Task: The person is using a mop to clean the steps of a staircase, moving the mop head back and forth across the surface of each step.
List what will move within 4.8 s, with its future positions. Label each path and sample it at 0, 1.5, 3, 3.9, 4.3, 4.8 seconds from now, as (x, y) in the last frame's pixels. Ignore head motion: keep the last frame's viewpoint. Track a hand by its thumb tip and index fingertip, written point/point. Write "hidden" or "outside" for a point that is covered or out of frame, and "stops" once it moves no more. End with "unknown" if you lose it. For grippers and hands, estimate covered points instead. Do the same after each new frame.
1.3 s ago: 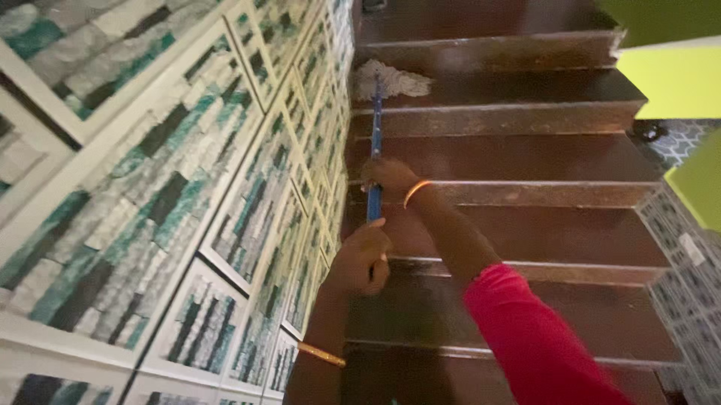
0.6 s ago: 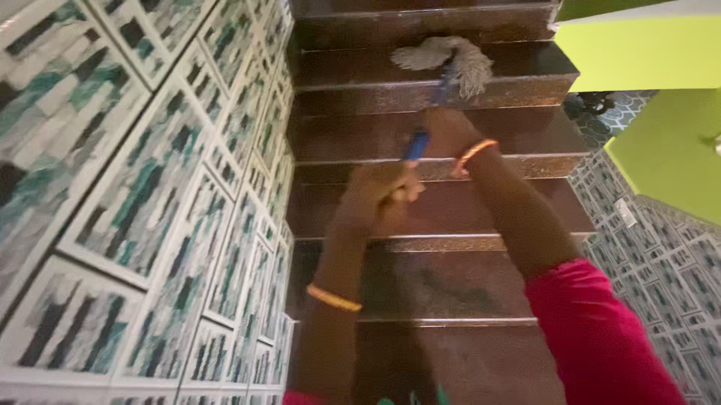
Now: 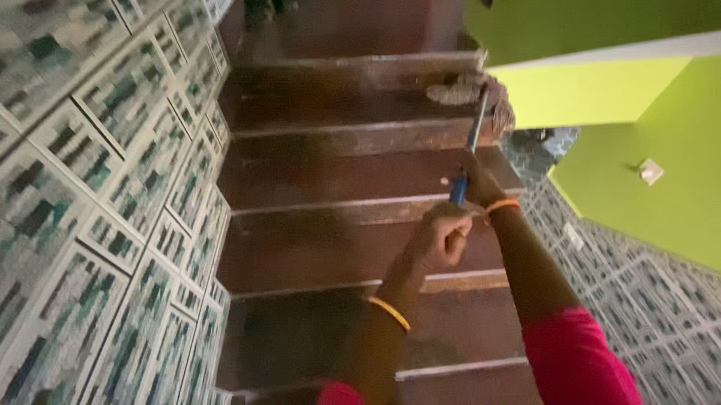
blue-handled string mop: (472, 141) (173, 176) (372, 147) (363, 137) (260, 134) (162, 160)
left hand: (461, 229)/(456, 238) (196, 298)/(192, 297) (335, 223)/(340, 229) (321, 201)/(316, 217) (197, 196)/(198, 210) (224, 243)/(209, 248)
right hand: (457, 162)/(457, 161) (210, 199)/(233, 204) (354, 188)/(372, 180) (345, 153)/(350, 148) (255, 152)/(257, 146) (206, 190)/(201, 175)

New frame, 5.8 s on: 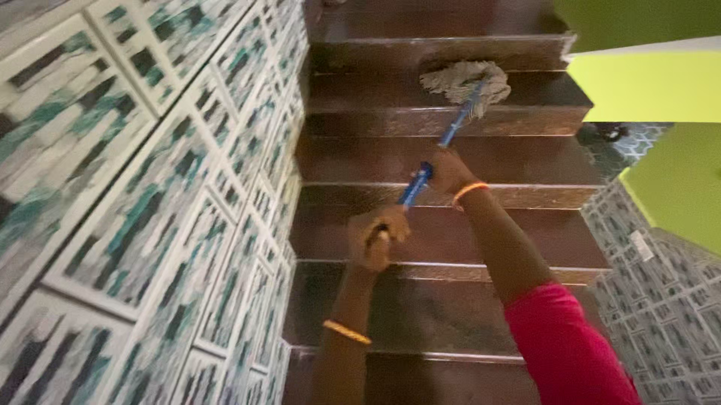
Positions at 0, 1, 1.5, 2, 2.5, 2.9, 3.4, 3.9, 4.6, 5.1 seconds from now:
blue-handled string mop: (448, 135) (537, 136) (420, 133) (319, 146) (314, 147) (345, 130) (480, 136) (565, 125) (454, 134) (318, 143)
left hand: (387, 232)/(396, 234) (549, 254)/(538, 264) (518, 279)/(501, 292) (475, 271)/(462, 278) (363, 260)/(358, 248) (278, 243)/(295, 237) (449, 228)/(453, 231) (613, 228)/(600, 235) (518, 256)/(501, 262) (384, 264)/(369, 266)
right hand: (426, 179)/(423, 169) (498, 168)/(513, 158) (421, 164)/(430, 159) (353, 159)/(357, 155) (317, 179)/(319, 175) (329, 177)/(323, 167) (445, 180)/(444, 172) (546, 167)/(554, 140) (436, 177)/(436, 150) (329, 173)/(330, 165)

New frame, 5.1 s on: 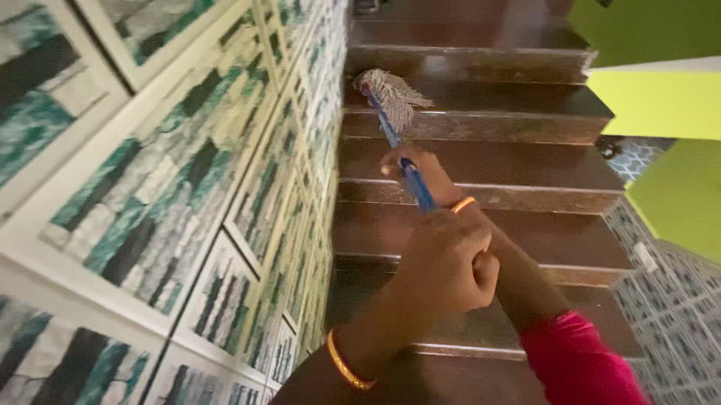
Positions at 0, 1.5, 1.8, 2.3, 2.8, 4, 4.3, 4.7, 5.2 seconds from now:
blue-handled string mop: (391, 135) (499, 134) (558, 131) (608, 120) (625, 137) (373, 142) (349, 139) (365, 143) (497, 132)
left hand: (484, 255)/(469, 257) (427, 213)/(434, 212) (526, 193)/(526, 201) (638, 188)/(629, 190) (681, 254)/(671, 263) (418, 231)/(412, 237) (348, 237)/(349, 241) (316, 231)/(329, 234) (470, 211)/(471, 214)
right hand: (384, 171)/(385, 163) (457, 171)/(453, 162) (513, 182)/(510, 163) (594, 165)/(612, 129) (570, 174)/(579, 156) (370, 185)/(365, 168) (343, 185)/(340, 176) (345, 191)/(343, 179) (455, 175)/(460, 169)

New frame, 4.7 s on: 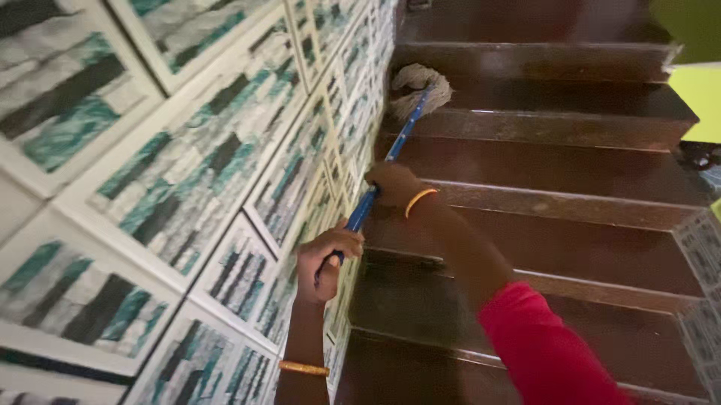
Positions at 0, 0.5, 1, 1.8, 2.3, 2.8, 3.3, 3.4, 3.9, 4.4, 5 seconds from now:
blue-handled string mop: (395, 149) (554, 134) (653, 140) (508, 136) (370, 152) (369, 153) (431, 146) (453, 148) (520, 167) (503, 186) (382, 198)
left hand: (332, 254)/(349, 253) (514, 236)/(516, 236) (614, 244)/(605, 249) (417, 228)/(431, 242) (336, 251)/(348, 251) (236, 235)/(262, 221) (278, 217)/(293, 222) (301, 216)/(311, 219) (340, 238)/(358, 244) (355, 298)/(372, 305) (352, 384)/(358, 386)
right hand: (376, 197)/(374, 184) (501, 180)/(508, 173) (582, 184)/(596, 176) (435, 173)/(443, 163) (343, 183)/(351, 178) (326, 180)/(338, 178) (373, 177)/(380, 172) (387, 182)/(401, 174) (431, 189)/(434, 186) (424, 195)/(448, 208) (356, 218)/(386, 218)

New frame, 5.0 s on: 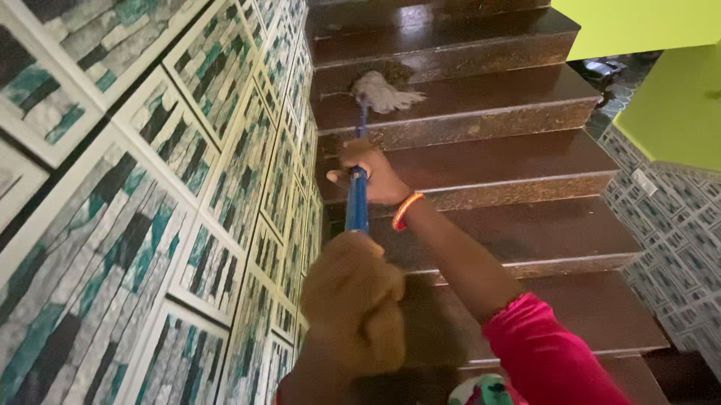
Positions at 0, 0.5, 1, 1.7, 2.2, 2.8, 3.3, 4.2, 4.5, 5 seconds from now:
blue-handled string mop: (360, 133) (359, 144) (439, 142) (564, 101) (647, 74) (631, 86) (522, 103) (450, 129) (431, 134) (415, 139)
left hand: (381, 296)/(389, 295) (397, 261)/(393, 265) (441, 193)/(478, 206) (610, 116)/(631, 124) (704, 138)/(698, 149) (701, 157)/(713, 162) outside (695, 231)/(713, 197) (647, 214)/(678, 165) (506, 253)/(505, 237)
right hand: (330, 176)/(359, 172) (331, 182)/(332, 171) (399, 153)/(394, 145) (507, 110)/(507, 96) (612, 121)/(611, 102) (555, 143)/(572, 113) (582, 117)/(594, 101) (450, 158)/(447, 153) (436, 166)/(429, 158) (421, 182)/(413, 182)

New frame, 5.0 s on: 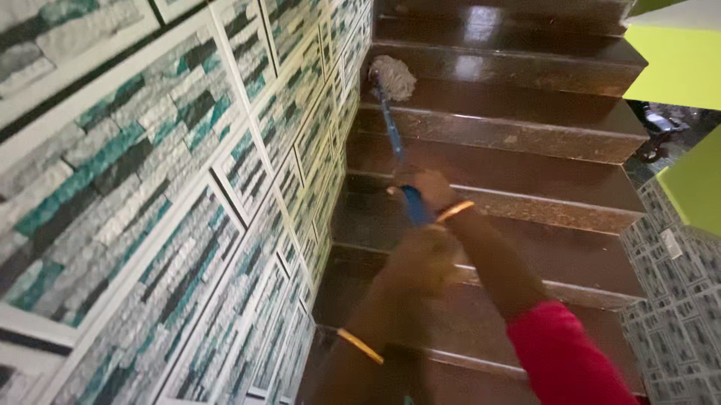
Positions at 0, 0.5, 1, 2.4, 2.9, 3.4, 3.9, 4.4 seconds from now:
blue-handled string mop: (397, 146) (454, 154) (477, 155) (466, 167) (522, 152) (572, 157) (525, 148) (369, 118)
left hand: (456, 277)/(459, 261) (594, 363)/(583, 343) (547, 235)/(556, 209) (499, 241)/(500, 226) (532, 218)/(536, 213) (566, 210)/(573, 205) (521, 191)/(513, 179) (340, 157)/(336, 145)
right hand: (396, 191)/(389, 189) (473, 207)/(473, 204) (481, 202)/(479, 204) (444, 333)/(450, 322) (480, 276)/(481, 264) (521, 241)/(534, 241) (450, 238)/(451, 230) (242, 228)/(236, 211)

